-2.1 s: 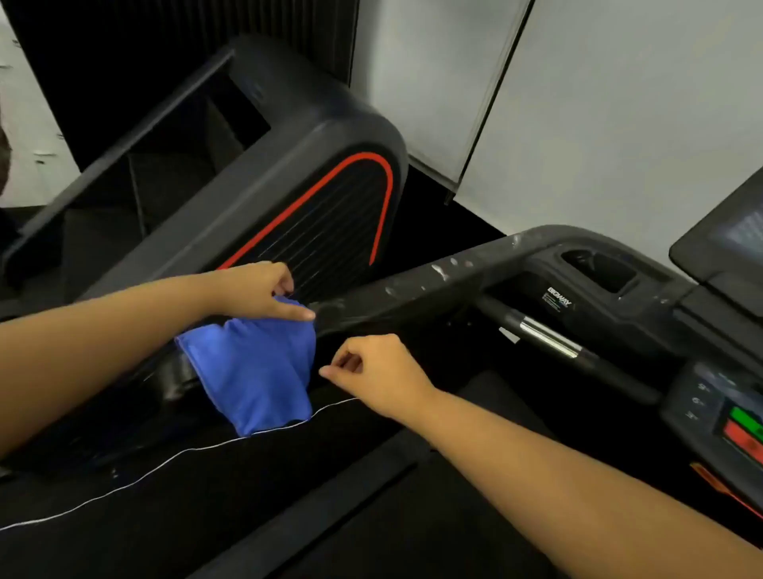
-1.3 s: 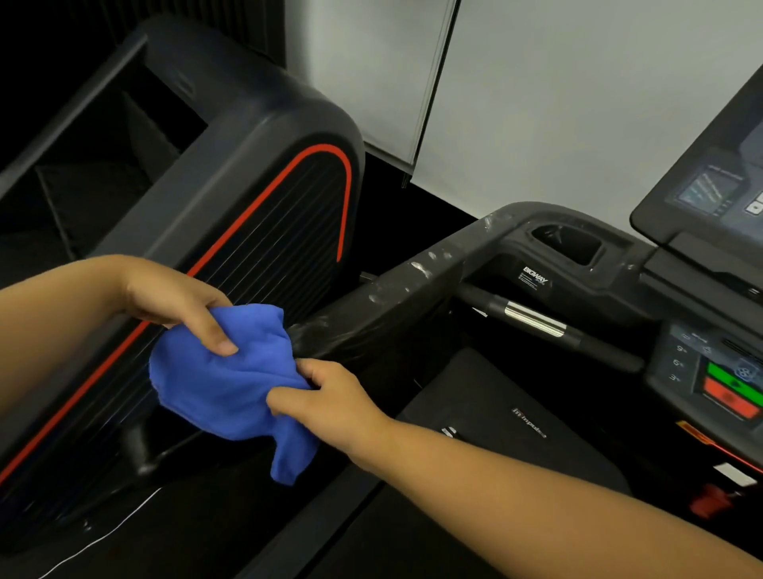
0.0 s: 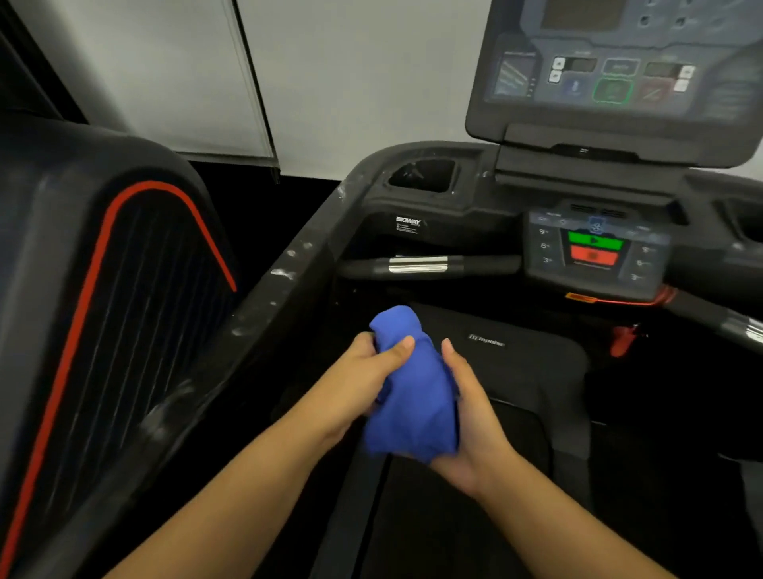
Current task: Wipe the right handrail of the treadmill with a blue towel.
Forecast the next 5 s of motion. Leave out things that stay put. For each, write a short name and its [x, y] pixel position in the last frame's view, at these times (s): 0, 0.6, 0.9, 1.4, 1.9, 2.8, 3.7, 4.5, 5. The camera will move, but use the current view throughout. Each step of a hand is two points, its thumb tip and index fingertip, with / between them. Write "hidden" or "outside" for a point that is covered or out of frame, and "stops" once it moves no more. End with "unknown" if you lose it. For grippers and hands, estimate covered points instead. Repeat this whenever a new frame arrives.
blue towel: [412, 388] [500, 410] [583, 424] [712, 528] outside outside outside outside outside
left hand: [414, 339]/[398, 341] [507, 382]/[474, 367] [630, 448]/[577, 367] [738, 505]/[724, 491] outside outside outside outside outside
right hand: [435, 346]/[395, 363] [529, 394]/[498, 387] [600, 407]/[558, 390] outside/[717, 503] outside outside unknown

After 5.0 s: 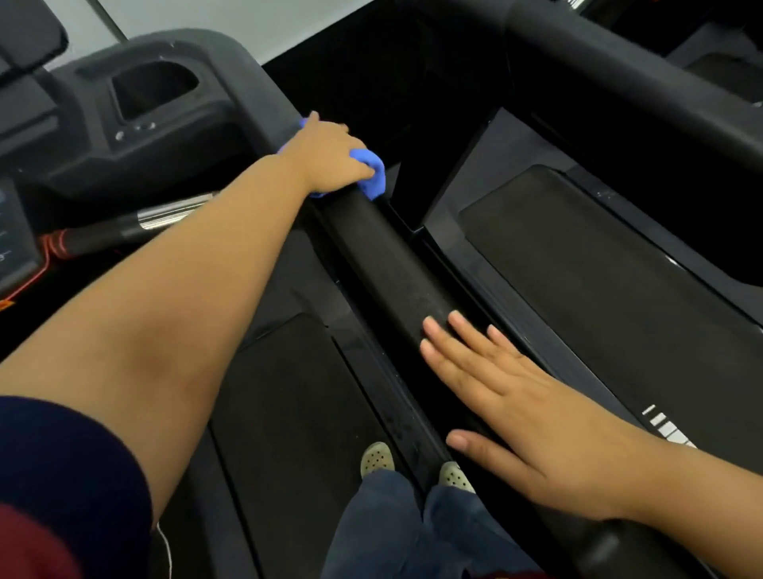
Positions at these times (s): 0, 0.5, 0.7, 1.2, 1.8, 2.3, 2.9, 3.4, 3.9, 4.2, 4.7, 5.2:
blue towel: [358, 167] [418, 255] [434, 297] [290, 173] [378, 216] [428, 363] [289, 189] [366, 311] [364, 437] [294, 200] [332, 183] [377, 261]
left hand: [368, 165]/[358, 169] [452, 265]/[435, 278] [465, 321]/[475, 316] [260, 129]/[283, 182] [390, 232]/[404, 216] [411, 364]/[441, 368] [304, 177]/[274, 163] [387, 321]/[345, 290] [339, 408]/[367, 383] [272, 175]/[282, 182] [359, 197]/[356, 189] [404, 284]/[399, 259]
right hand: [446, 430]/[425, 338] [467, 415]/[470, 337] [468, 402]/[467, 358] [469, 407]/[465, 345] [468, 406]/[468, 343] [458, 394]/[473, 370] [422, 353]/[441, 278] [424, 351]/[444, 279] [446, 340]/[443, 282] [443, 342]/[443, 281] [439, 342]/[441, 278] [438, 340]/[437, 276]

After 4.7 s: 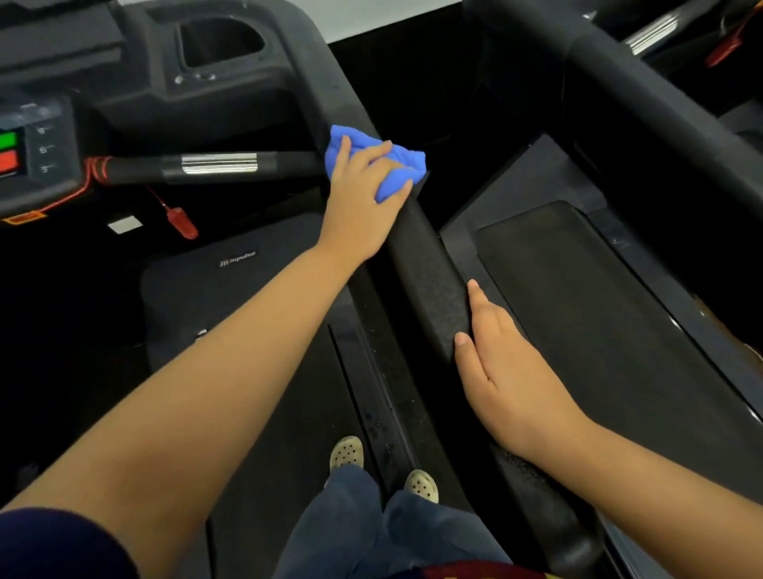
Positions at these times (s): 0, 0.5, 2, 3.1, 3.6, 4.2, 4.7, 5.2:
blue towel: [379, 164] [411, 244] [393, 134] [313, 17] [354, 75] [343, 27] [309, 8] [319, 47]
left hand: [402, 182]/[400, 174] [433, 270]/[431, 247] [410, 132]/[403, 145] [320, 7]/[322, 13] [374, 69]/[361, 83] [350, 4]/[355, 20] outside/[310, 14] [341, 47]/[346, 68]
right hand: [455, 330]/[468, 272] [455, 329]/[465, 269] [347, 205]/[354, 164] [326, 139]/[330, 107] [325, 138]/[325, 111] [330, 157]/[324, 119] [317, 126]/[307, 109] [352, 83]/[321, 70]

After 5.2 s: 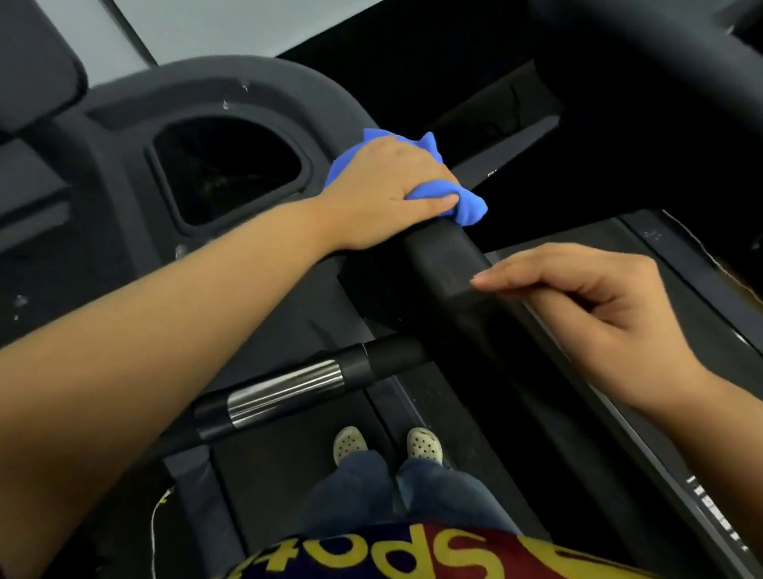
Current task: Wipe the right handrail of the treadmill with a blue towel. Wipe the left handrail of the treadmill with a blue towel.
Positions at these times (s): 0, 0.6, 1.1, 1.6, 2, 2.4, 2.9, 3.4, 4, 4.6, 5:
blue towel: [411, 181] [473, 286] [221, 157] [382, 204] [423, 315] [421, 340] [386, 325] [177, 421] [341, 371] [158, 411] [231, 426]
left hand: [457, 189]/[454, 206] [501, 327]/[507, 292] [215, 140]/[211, 111] [431, 212]/[429, 188] [495, 360]/[477, 291] [310, 451]/[338, 432] outside outside outside outside outside
right hand: [526, 291]/[476, 282] [539, 275]/[484, 288] [417, 325]/[427, 243] [444, 286]/[463, 206] [354, 286]/[327, 216] [405, 435]/[373, 317] [387, 339]/[368, 296] [144, 476]/[136, 411] [355, 390]/[335, 351] [128, 480]/[145, 351] [219, 485]/[179, 396]

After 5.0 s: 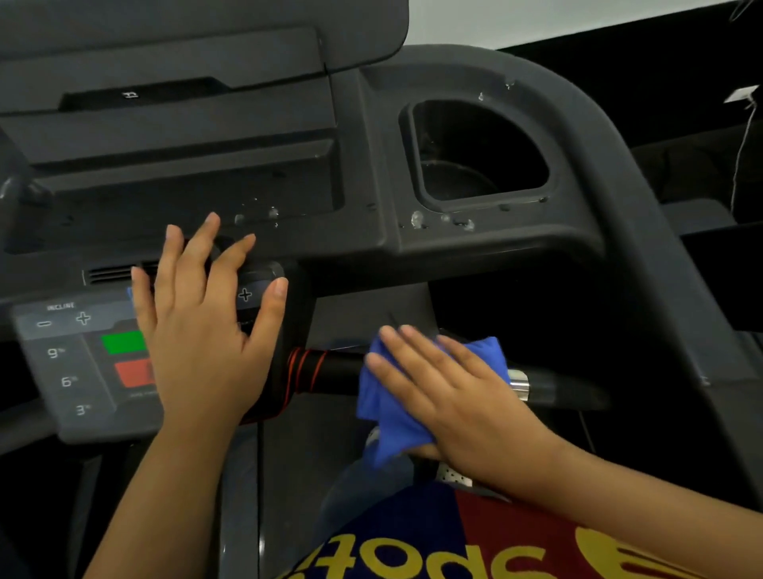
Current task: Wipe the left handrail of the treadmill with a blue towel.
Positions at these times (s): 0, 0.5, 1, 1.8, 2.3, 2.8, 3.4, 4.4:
blue towel: [417, 392] [524, 394] [304, 219] [424, 225] [530, 215] [559, 214] [316, 241] [519, 215]
left hand: [271, 277]/[242, 235] [273, 277]/[241, 236] [259, 273]/[231, 221] [264, 275]/[235, 224] [264, 276]/[234, 226] [263, 276]/[231, 224] [260, 273]/[203, 214] [262, 270]/[219, 217]
right hand: [392, 440]/[379, 344] [506, 429]/[484, 356] [294, 214]/[288, 163] [430, 280]/[414, 185] [538, 265]/[540, 172] [549, 248]/[531, 181] [327, 292]/[276, 201] [500, 255]/[502, 171]

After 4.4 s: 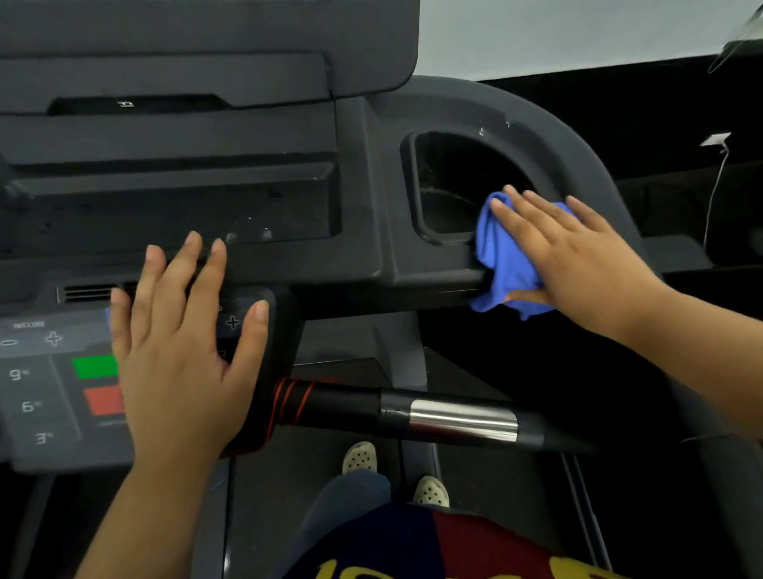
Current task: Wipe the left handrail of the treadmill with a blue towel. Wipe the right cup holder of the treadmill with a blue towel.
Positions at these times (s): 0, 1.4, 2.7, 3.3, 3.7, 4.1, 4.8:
blue towel: [515, 254] [441, 279] [529, 105] [615, 164] [581, 255] [435, 219] [426, 93]
left hand: [253, 299]/[212, 239] [448, 295]/[465, 268] [530, 116]/[536, 69] [611, 183]/[630, 138] [555, 293]/[566, 244] [434, 237]/[416, 190] [429, 90]/[409, 41]
right hand: [495, 292]/[500, 208] [510, 345]/[509, 246] [554, 347]/[579, 270] [666, 262]/[730, 175] [621, 318]/[671, 244] [611, 339]/[627, 281] [602, 336]/[626, 277]

